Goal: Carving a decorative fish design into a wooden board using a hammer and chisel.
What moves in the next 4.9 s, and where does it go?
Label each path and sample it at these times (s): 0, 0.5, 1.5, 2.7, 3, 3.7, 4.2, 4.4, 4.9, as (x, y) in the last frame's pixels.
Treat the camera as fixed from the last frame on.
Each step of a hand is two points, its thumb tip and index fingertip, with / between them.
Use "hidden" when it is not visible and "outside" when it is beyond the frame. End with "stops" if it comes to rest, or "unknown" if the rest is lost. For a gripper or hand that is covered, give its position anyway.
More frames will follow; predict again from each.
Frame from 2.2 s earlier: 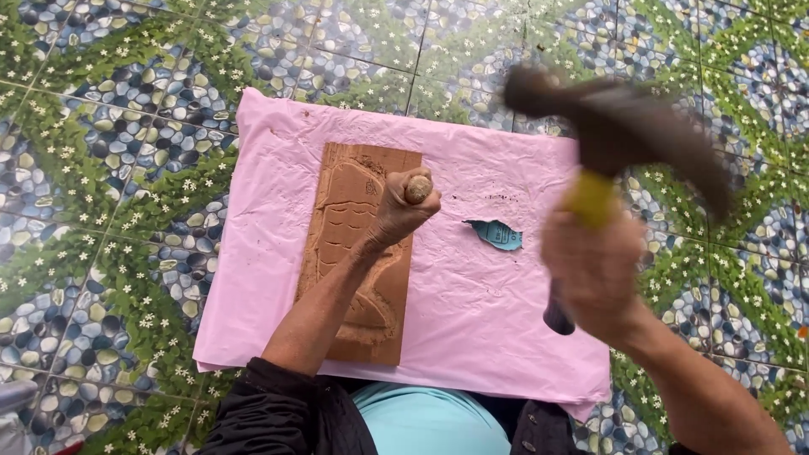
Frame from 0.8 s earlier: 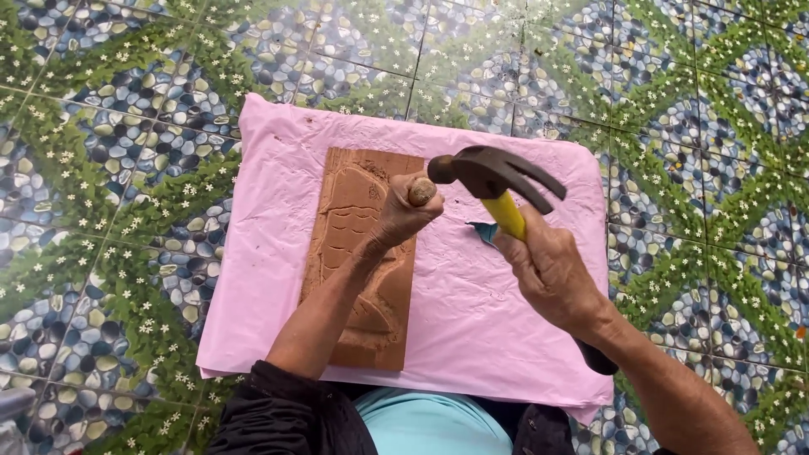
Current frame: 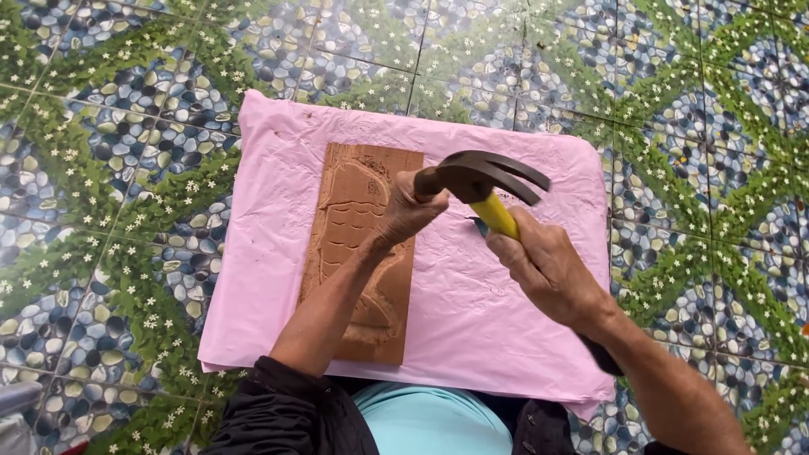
claw hammer with yellow and black handle: (503, 225) (578, 269) (607, 287) (597, 284) (568, 285) (563, 285) (556, 277) (552, 276) (543, 277)
wooden-handled chisel: (412, 195) (446, 222) (448, 225) (441, 225) (439, 224) (439, 224) (397, 180) (395, 180) (388, 185)
left hand: (444, 195)/(444, 198) (494, 213)/(468, 229) (504, 219)/(471, 230) (502, 225)/(465, 231) (492, 219)/(464, 226) (496, 216)/(466, 226) (424, 185)/(401, 188) (421, 184)/(408, 188) (417, 187)/(402, 191)
right hand: (495, 239)/(499, 246) (567, 281)/(552, 269) (591, 295)/(577, 291) (575, 287)/(569, 293) (554, 292)/(543, 291) (549, 294)/(541, 294) (540, 287)/(534, 285) (537, 286)/(530, 285) (529, 287)/(523, 285)

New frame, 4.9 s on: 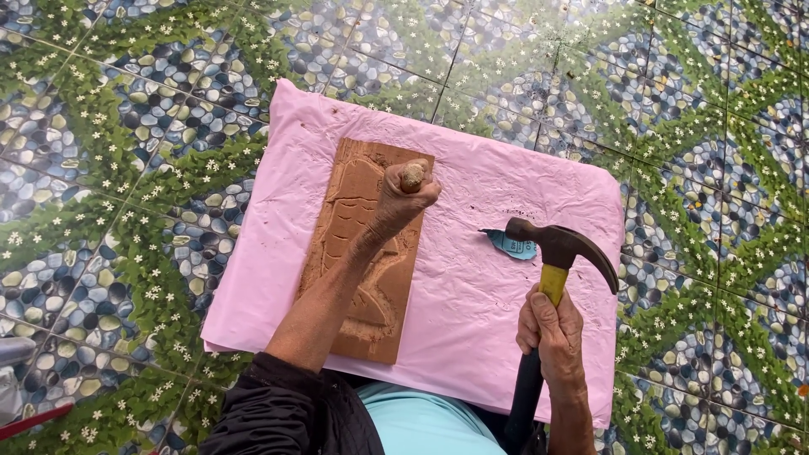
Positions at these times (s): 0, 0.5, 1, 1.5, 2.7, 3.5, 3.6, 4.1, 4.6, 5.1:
claw hammer with yellow and black handle: (551, 289) (567, 233) (553, 194) (506, 230) (548, 294) (541, 303) (578, 302) (580, 297) (520, 297) (541, 300)
wooden-handled chisel: (407, 185) (414, 196) (420, 198) (422, 202) (450, 230) (446, 227) (444, 228) (442, 227) (431, 223) (440, 218)
left hand: (435, 190)/(420, 192) (442, 198)/(428, 203) (445, 203)/(437, 206) (454, 207)/(452, 204) (505, 234)/(476, 234) (494, 230)/(472, 233) (491, 232)/(468, 232) (493, 231)/(467, 232) (473, 229)/(455, 228) (495, 221)/(467, 221)
right hand: (536, 298)/(530, 295) (547, 241)/(535, 238) (531, 201)/(528, 201) (496, 243)/(512, 251) (533, 305)/(524, 300) (528, 313)/(518, 309) (562, 309)/(554, 305) (558, 302)/(556, 306) (508, 304)/(504, 309) (528, 307)/(520, 307)

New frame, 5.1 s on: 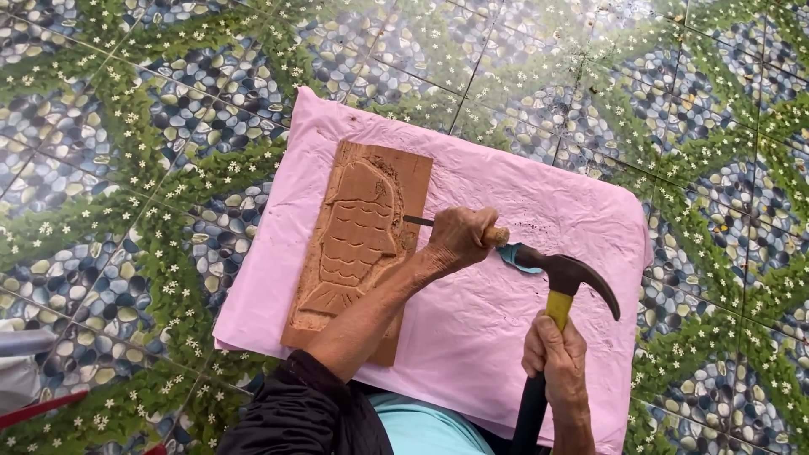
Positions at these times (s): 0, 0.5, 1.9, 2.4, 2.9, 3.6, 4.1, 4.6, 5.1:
claw hammer with yellow and black handle: (556, 316) (600, 299) (599, 301) (535, 296) (534, 295) (599, 292) (571, 304) (555, 310) (583, 283)
wooden-handled chisel: (456, 229) (448, 218) (451, 227) (445, 224) (442, 224) (435, 224) (430, 211) (396, 172) (421, 199)
left hand: (511, 234)/(483, 232) (483, 220)/(475, 223) (500, 226)/(475, 233) (496, 228)/(468, 229) (484, 226)/(466, 229) (486, 233)/(461, 229) (473, 200)/(454, 219) (427, 177)/(402, 184) (449, 192)/(434, 204)
right hand: (542, 322)/(534, 321) (582, 302)/(568, 307) (578, 304)/(575, 303) (520, 302)/(515, 309) (519, 304)/(520, 313) (581, 295)/(574, 299) (555, 308)/(548, 309) (541, 316)/(535, 318) (562, 292)/(552, 289)

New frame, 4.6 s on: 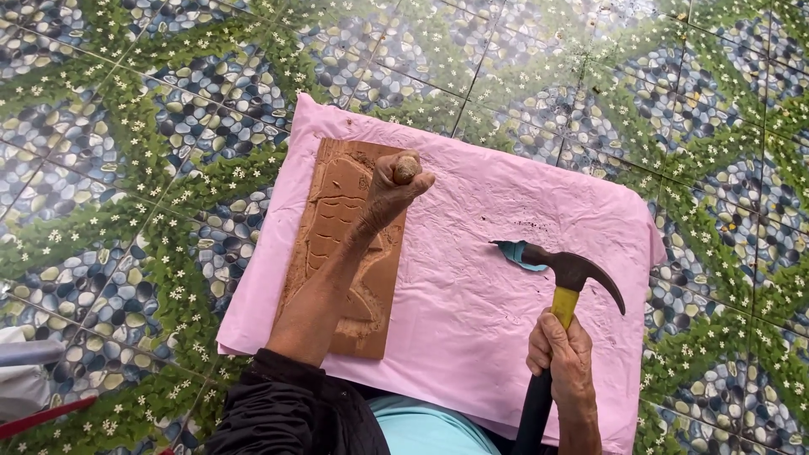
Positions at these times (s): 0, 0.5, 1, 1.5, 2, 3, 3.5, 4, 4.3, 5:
claw hammer with yellow and black handle: (561, 313) (586, 288) (590, 263) (611, 275) (544, 273) (516, 279) (529, 278) (524, 271) (506, 276) (548, 273)
wooden-handled chisel: (399, 176) (425, 202) (437, 211) (435, 213) (431, 210) (412, 211) (414, 211) (410, 208) (408, 209) (400, 207)
left hand: (431, 180)/(405, 188) (453, 195)/(438, 207) (490, 201)/(459, 213) (485, 204)/(457, 216) (487, 206)/(453, 213) (454, 203)/(440, 211) (465, 199)/(435, 213) (464, 206)/(435, 208) (461, 198)/(436, 209) (457, 206)/(428, 209)
right hand: (547, 319)/(541, 321) (567, 295)/(557, 292) (572, 271)/(568, 276) (588, 272)/(581, 277) (531, 274)/(523, 280) (505, 284)/(508, 293) (516, 284)/(511, 285) (509, 279)/(510, 278) (487, 281)/(491, 280) (529, 278)/(524, 280)

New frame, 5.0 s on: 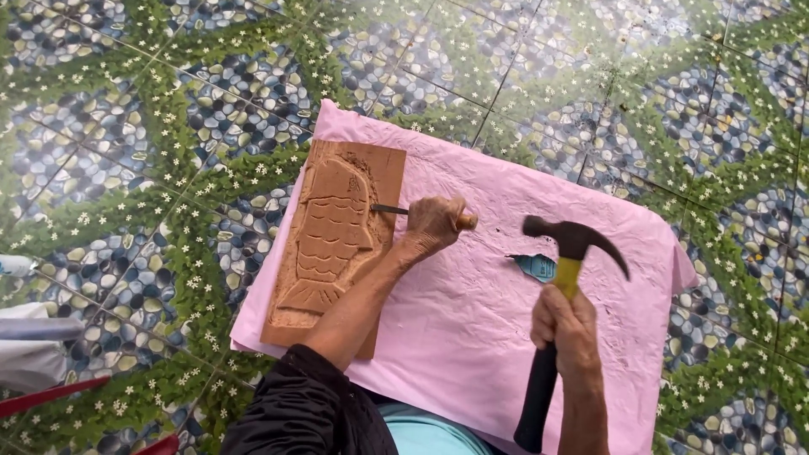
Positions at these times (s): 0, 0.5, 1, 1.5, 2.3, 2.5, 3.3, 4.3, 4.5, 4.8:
claw hammer with yellow and black handle: (564, 284) (531, 303) (584, 247) (600, 262) stops
wooden-handled chisel: (425, 215) (304, 224) (295, 281) (298, 280) (239, 274) (285, 206) (352, 173) (332, 278) (434, 322) (479, 301)
wooden board with carved fish: (336, 246) (336, 246) (339, 242) (359, 252) (331, 267) (387, 187) (417, 153) (430, 295) stops
left hand: (481, 218)/(452, 219) (344, 222)/(334, 206) (303, 281)/(287, 255) (314, 288)/(300, 266) (284, 279)/(274, 267) (351, 222)/(331, 197) (394, 182)/(379, 174) (385, 264)/(377, 266) (485, 368)/(483, 346) (513, 373)/(517, 366)
right hand: (547, 294)/(543, 296) (520, 301)/(528, 285) (567, 251)/(578, 236) (397, 314)/(409, 289) (359, 317)/(362, 286) (416, 250)/(416, 218) (447, 166)/(452, 156) (462, 252)/(466, 258) (463, 253)/(449, 279) (476, 283)/(463, 295)

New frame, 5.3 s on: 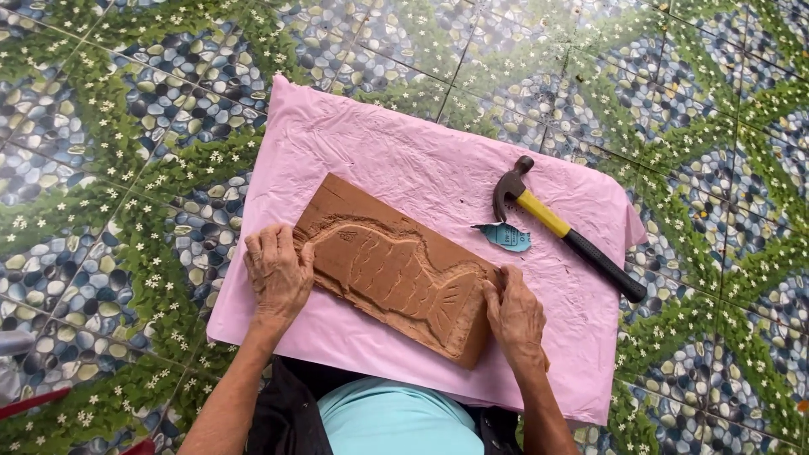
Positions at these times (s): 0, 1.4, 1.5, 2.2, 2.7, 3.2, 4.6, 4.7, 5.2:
wooden-handled chisel: hidden (517, 307) (523, 287) (440, 188) (445, 197) (446, 194) (448, 202) (452, 211) (443, 193)
wooden board with carved fish: (394, 269) (389, 240) stops
left hand: (311, 246)/(294, 230) (361, 161)/(363, 160) (398, 198)/(393, 193) (436, 266)/(418, 216) (438, 265)/(418, 220) (438, 262)/(416, 215) (448, 267)/(418, 224) stops
right hand: (488, 283)/(502, 271) (501, 281)/(475, 285) (479, 251)/(468, 252) (392, 177)/(396, 176) (397, 186)/(397, 181) (397, 176)/(400, 174) (403, 184)/(403, 186) (407, 190)/(408, 192) (394, 175)/(395, 176)

